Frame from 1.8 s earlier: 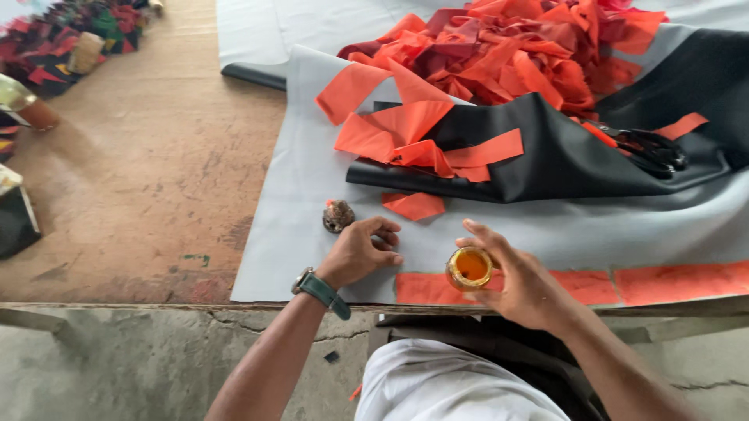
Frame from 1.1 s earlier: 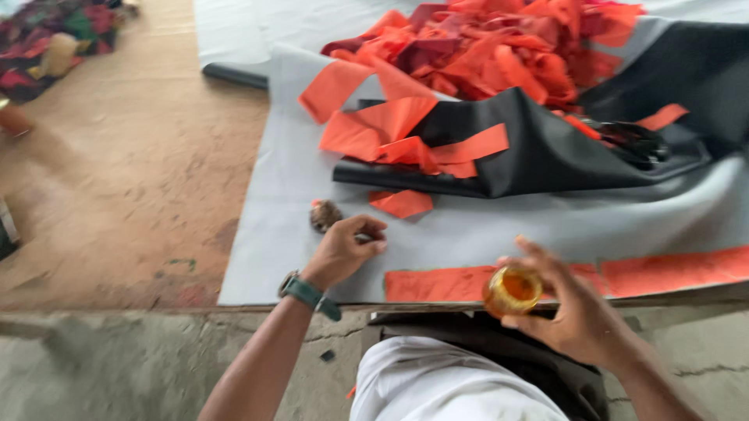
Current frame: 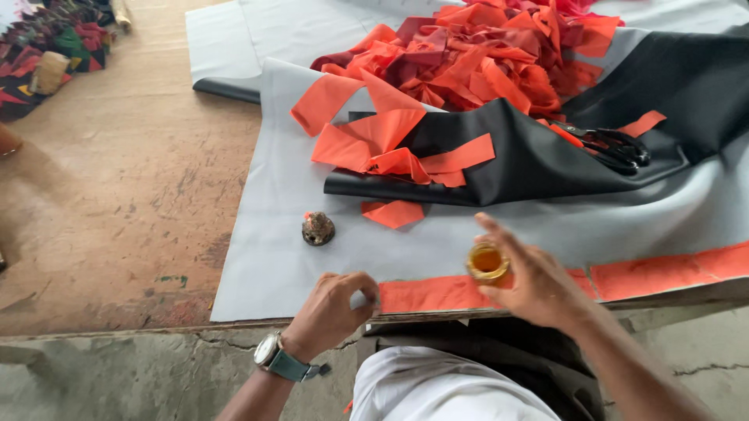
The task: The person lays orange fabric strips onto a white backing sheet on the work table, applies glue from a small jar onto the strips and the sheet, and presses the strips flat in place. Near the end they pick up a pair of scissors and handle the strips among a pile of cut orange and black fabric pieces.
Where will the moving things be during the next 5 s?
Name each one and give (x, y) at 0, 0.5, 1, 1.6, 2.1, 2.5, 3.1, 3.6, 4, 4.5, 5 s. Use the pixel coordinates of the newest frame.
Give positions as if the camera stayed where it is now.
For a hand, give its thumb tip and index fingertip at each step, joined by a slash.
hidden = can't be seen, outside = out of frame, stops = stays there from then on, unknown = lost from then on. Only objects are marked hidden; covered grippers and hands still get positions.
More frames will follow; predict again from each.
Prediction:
small glass glue jar: (488, 263) (527, 283) (514, 251) (519, 248) (580, 234) (440, 225) (448, 219) stops
short orange fabric strip: (393, 213) (393, 213) (393, 213) (393, 213) (393, 213) (393, 213) (393, 213) (393, 213) (393, 213) (395, 220) (396, 230)
large white and black backing sheet: (501, 189) (501, 189) (501, 189) (501, 189) (501, 189) (501, 189) (501, 189) (504, 155) (505, 165) (523, 167) (515, 161)
left hand: (374, 308)/(370, 288) (370, 302)/(374, 282) (419, 325)/(444, 312) (493, 385)/(518, 377) (395, 329)/(409, 298) (363, 276)/(361, 254) (400, 262)/(381, 198) (409, 188)/(410, 170) (410, 231)/(410, 190) (466, 248)/(436, 191) (388, 266)/(384, 231)
right hand: (470, 292)/(470, 214) (516, 308)/(533, 232) (495, 278)/(510, 206) (507, 270)/(542, 199) (561, 254)/(618, 185) (435, 248)/(455, 176) (508, 195)/(569, 135) (520, 187)/(553, 128) (541, 195)/(567, 139) (579, 197)/(609, 139) (570, 187)/(635, 132)

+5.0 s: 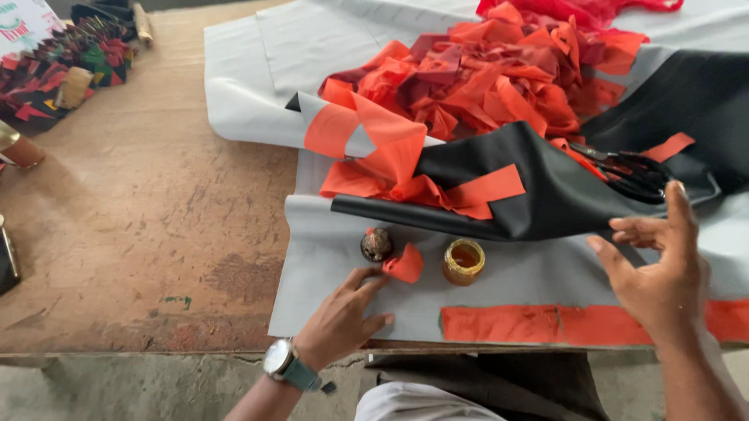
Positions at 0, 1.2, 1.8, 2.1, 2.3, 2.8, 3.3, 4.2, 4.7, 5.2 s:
short orange fabric strip: (403, 264) (425, 242) (495, 265) (476, 270) (466, 263) (414, 315) (401, 317) (404, 315) (385, 230) (386, 243)
left hand: (389, 318)/(387, 278) (421, 285)/(409, 255) (460, 302)/(454, 273) (450, 314)/(453, 245) (441, 315)/(443, 295) (363, 326)/(357, 337) (345, 320)/(339, 328) (347, 321)/(341, 327) (347, 237)/(352, 244) (356, 255)/(354, 264)
right hand: (595, 237)/(673, 184) (451, 247)/(483, 159) (500, 252)/(526, 164) (480, 288)/(495, 193) (495, 283)/(519, 196) (487, 321)/(500, 262) (495, 266)/(455, 254) (516, 283)/(470, 256) (475, 393)/(437, 303) (434, 406)/(409, 325)

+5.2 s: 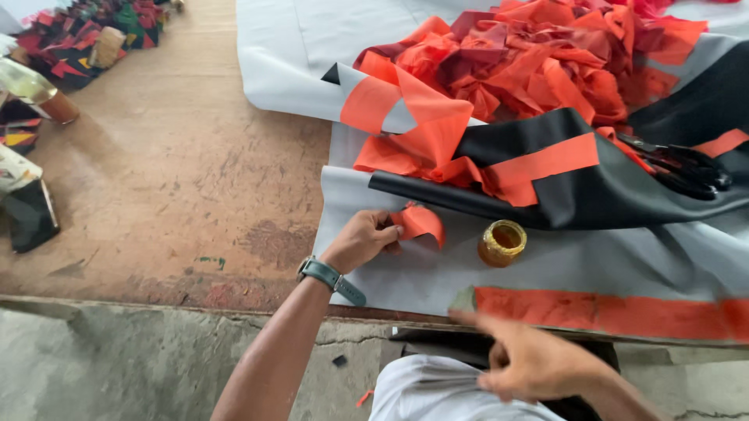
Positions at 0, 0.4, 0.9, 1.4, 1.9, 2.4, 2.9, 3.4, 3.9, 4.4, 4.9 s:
short orange fabric strip: (419, 222) (419, 223) (418, 222) (487, 240) (439, 269) (415, 234) stops
left hand: (402, 227)/(398, 237) (402, 231)/(402, 237) (402, 232)/(402, 238) (473, 232)/(458, 241) (401, 260)/(396, 266) (386, 232)/(386, 238) (382, 236)/(377, 245) (383, 239)/(378, 247) stops
right hand: (483, 374)/(456, 298) (469, 358)/(432, 288) (444, 329)/(410, 280) (543, 249)/(502, 233) (555, 253)/(509, 219) (501, 328)/(461, 260) (425, 345)/(383, 281) (461, 334)/(406, 295) (487, 338)/(433, 306) (484, 334)/(445, 302) (522, 268)/(511, 240)

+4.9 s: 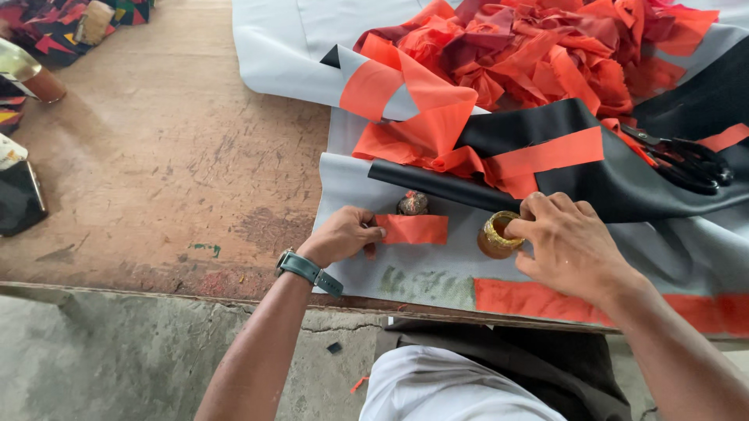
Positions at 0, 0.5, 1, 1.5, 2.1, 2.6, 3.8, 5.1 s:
short orange fabric strip: (411, 229) (413, 228) (414, 231) (410, 229) (410, 229) (411, 230) (411, 232) (395, 246)
left hand: (384, 231)/(378, 242) (386, 229)/(380, 238) (387, 232)/(383, 240) (383, 233)/(377, 242) (384, 231)/(380, 240) (384, 232)/(379, 241) (382, 235)/(373, 244) (377, 225)/(380, 219)
right hand: (523, 262)/(512, 234) (426, 303)/(384, 297) (490, 313)/(449, 296) (554, 253)/(513, 231) (536, 235)/(502, 228) (541, 319)/(506, 253) (499, 346)/(454, 287) (523, 257)/(517, 235)

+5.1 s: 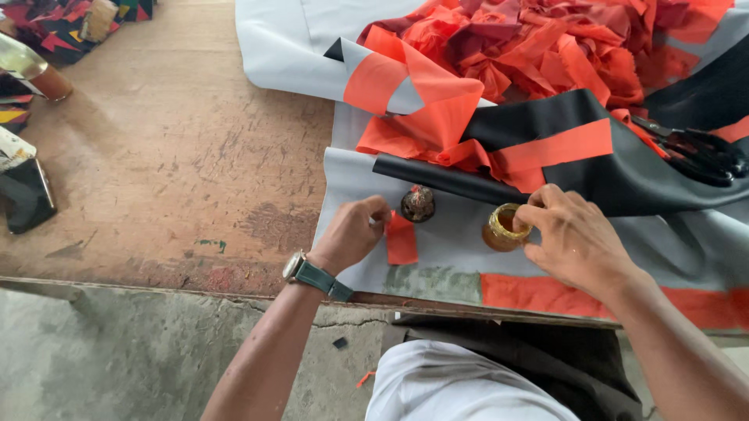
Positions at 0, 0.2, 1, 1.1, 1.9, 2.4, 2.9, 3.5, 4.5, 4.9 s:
short orange fabric strip: (400, 239) (396, 235) (389, 224) (388, 225) (396, 237) (499, 309) (466, 300) (452, 294) (449, 291) (457, 295)
left hand: (383, 218)/(385, 212) (379, 221)/(379, 215) (373, 212)/(371, 209) (372, 213)/(370, 209) (378, 231)/(379, 224) (433, 270)/(430, 256) (409, 290)/(412, 289) (410, 282)/(391, 263) (396, 283)/(387, 253) (419, 285)/(414, 271)
right hand: (531, 249)/(524, 227) (506, 261)/(483, 240) (456, 360)/(454, 273) (443, 359)/(432, 267) (485, 343)/(457, 287) (505, 304)/(494, 221) (486, 295)/(481, 242) (490, 292)/(486, 244) (512, 324)/(488, 259) (514, 324)/(489, 260)

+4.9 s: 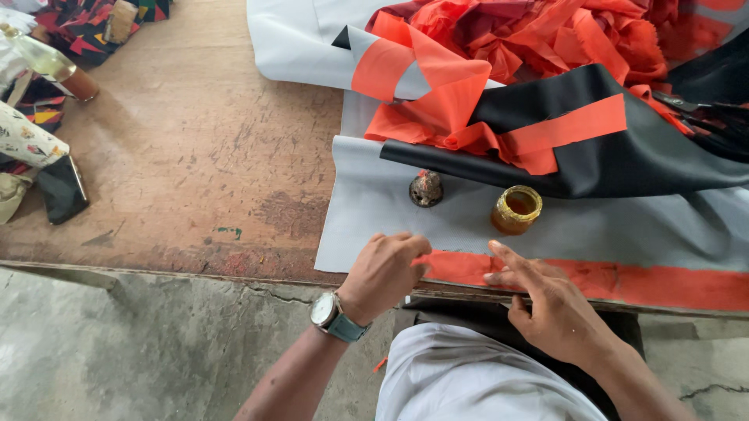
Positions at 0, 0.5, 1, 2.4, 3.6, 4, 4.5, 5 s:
small glass glue jar: (516, 210) (516, 210) (493, 217) (428, 244) (399, 226) (395, 258) (427, 263) (473, 252)
short orange fabric strip: (454, 268) (403, 255) stops
left hand: (423, 263)/(418, 250) (392, 251)/(391, 233) (401, 255)/(402, 231) (380, 257)/(376, 226) (371, 240)/(375, 205) (372, 239)/(374, 201) (391, 249)/(373, 206) (397, 256)/(378, 207)
right hand: (520, 302)/(494, 239) (495, 225)/(511, 138) (478, 243)/(500, 159) (426, 272)/(416, 199) (400, 255)/(394, 177) (403, 284)/(385, 210) (427, 283)/(418, 204) (465, 293)/(457, 215)

